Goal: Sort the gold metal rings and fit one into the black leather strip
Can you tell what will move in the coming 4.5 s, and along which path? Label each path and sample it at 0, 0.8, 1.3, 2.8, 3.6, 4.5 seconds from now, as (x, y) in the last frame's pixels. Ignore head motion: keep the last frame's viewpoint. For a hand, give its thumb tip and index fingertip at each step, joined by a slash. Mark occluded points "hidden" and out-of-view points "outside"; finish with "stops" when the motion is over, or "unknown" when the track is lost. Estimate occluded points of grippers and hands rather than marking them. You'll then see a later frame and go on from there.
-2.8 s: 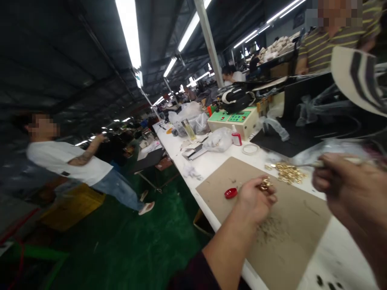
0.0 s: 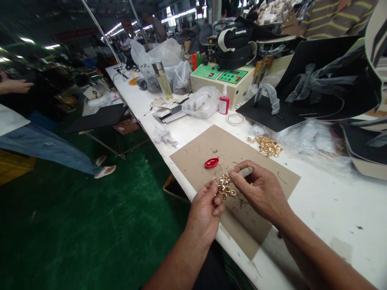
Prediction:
bunch of gold metal rings: (225, 186) (238, 189) (235, 187) (247, 183) (238, 185) (233, 187)
small screwdriver with taped handle: (242, 173) (260, 163) (247, 169) (266, 160) (252, 167) (240, 175)
left hand: (220, 183)/(217, 184) (227, 185)/(222, 176) (223, 182)/(219, 173) (233, 174)/(227, 165) (232, 187)/(228, 174) (238, 188)/(226, 170)
right hand: (230, 173)/(233, 179) (251, 160)/(250, 166) (236, 168)/(237, 174) (256, 158)/(256, 163) (242, 166)/(243, 171) (233, 180)/(231, 182)

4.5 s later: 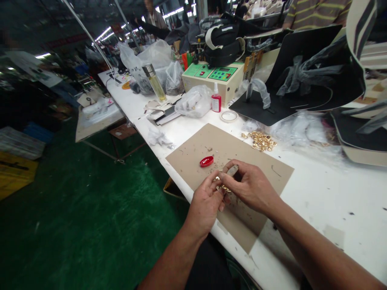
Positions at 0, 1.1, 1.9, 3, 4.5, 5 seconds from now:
bunch of gold metal rings: (222, 184) (242, 180) (225, 181) (221, 182) (236, 175) (224, 184)
small screwdriver with taped handle: (231, 172) (269, 150) (242, 163) (235, 167) (251, 159) (233, 169)
left hand: (229, 185)/(219, 167) (206, 173)/(204, 166) (225, 188)/(225, 181) (218, 177)/(221, 180) (224, 182)/(227, 177) (218, 181)/(215, 176)
right hand: (224, 177)/(223, 180) (260, 146)/(260, 153) (230, 163)/(233, 168) (226, 170)/(228, 173) (241, 160)/(241, 165) (225, 173)/(225, 176)

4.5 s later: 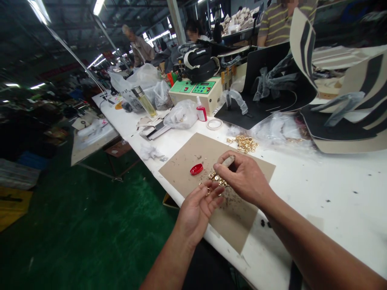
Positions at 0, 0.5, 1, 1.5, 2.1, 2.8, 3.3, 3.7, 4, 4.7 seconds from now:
bunch of gold metal rings: (215, 180) (209, 190) (210, 190) (210, 189) (211, 190) (211, 190) (209, 191) (214, 187) stops
small screwdriver with taped handle: (226, 164) (214, 175) (216, 172) (216, 173) (216, 172) (217, 171) (219, 173) (220, 163) (179, 157) (161, 153)
left hand: (209, 188)/(212, 183) (205, 187)/(202, 183) (203, 188)/(197, 183) (202, 185)/(197, 183) (202, 185)/(198, 184) (202, 184)/(197, 184) (201, 182)/(194, 184) (200, 189)/(197, 190) (197, 196)/(197, 195) (146, 162)/(149, 154)
right hand: (217, 167)/(218, 171) (207, 180)/(207, 183) (209, 177)/(209, 180) (208, 178)/(209, 180) (208, 176)/(210, 179) (207, 175)/(209, 179) (207, 174)/(212, 181) (215, 164)/(218, 160) (176, 158)/(175, 157) (159, 155)/(159, 155)

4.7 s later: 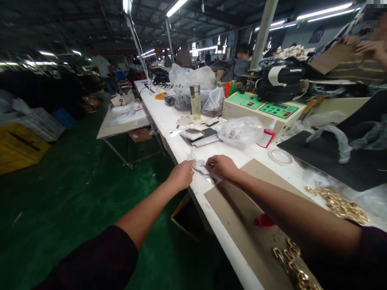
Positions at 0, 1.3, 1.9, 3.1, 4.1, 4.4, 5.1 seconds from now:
small screwdriver with taped handle: (211, 165) (217, 166) (217, 165) (218, 168) (237, 174) stops
small clear plastic bag: (201, 168) (203, 170) (204, 170) (209, 164) stops
right hand: (210, 168)/(208, 167) (217, 168)/(213, 169) (218, 167)/(215, 169) (226, 167)/(226, 159) unknown

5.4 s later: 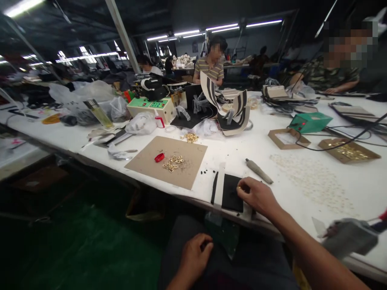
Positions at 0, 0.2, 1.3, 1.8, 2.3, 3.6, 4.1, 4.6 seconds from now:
single gold metal ring: (239, 188) (233, 193) hidden hidden hidden (233, 191) stops
right hand: (240, 188)/(239, 189) (234, 194)/(234, 195) unknown

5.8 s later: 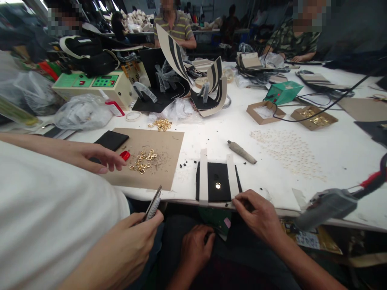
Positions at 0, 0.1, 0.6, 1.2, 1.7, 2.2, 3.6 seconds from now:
left hand: (212, 236)/(217, 236) (213, 235)/(217, 236) (216, 233)/(216, 228) (175, 224)/(164, 247) (210, 223)/(211, 216) (226, 207)/(216, 184) (223, 204)/(215, 185)
right hand: (235, 199)/(236, 202) (234, 198)/(232, 200) (232, 205)/(229, 205) (131, 241)/(122, 222) (236, 212)/(226, 198) (225, 191)/(220, 185) (221, 186)/(217, 186)

